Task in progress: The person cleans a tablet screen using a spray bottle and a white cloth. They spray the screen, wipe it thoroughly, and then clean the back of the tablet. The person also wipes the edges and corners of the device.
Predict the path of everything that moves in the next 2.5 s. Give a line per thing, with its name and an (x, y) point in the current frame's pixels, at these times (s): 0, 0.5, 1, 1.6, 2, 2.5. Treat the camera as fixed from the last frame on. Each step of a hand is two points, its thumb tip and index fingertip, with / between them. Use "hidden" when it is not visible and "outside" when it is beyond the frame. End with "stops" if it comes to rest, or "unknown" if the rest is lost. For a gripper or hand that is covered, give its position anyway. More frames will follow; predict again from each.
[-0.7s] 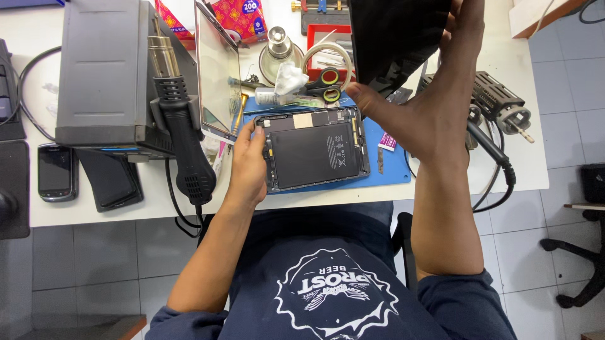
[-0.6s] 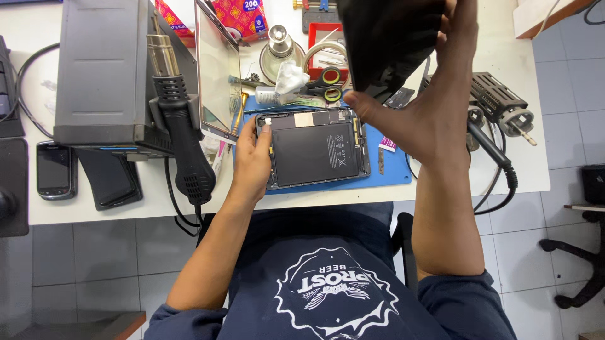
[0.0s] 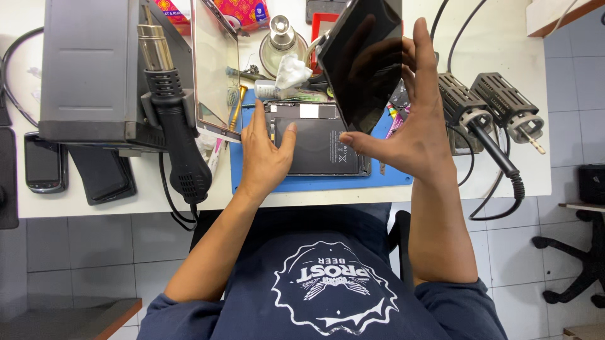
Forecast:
black tablet screen panel: (361, 64) (348, 54) (363, 49) (318, 57) (315, 66) (315, 72)
left hand: (293, 128)/(261, 106) (298, 139)/(267, 115) (303, 143)/(266, 116) (286, 137)/(265, 106) (272, 102)/(238, 62) (266, 103)/(235, 62)
right hand: (332, 138)/(422, 20) (321, 147)/(393, 25) (332, 131)/(412, 12) (312, 101)/(339, 31) (318, 103)/(304, 41) (320, 104)/(294, 46)

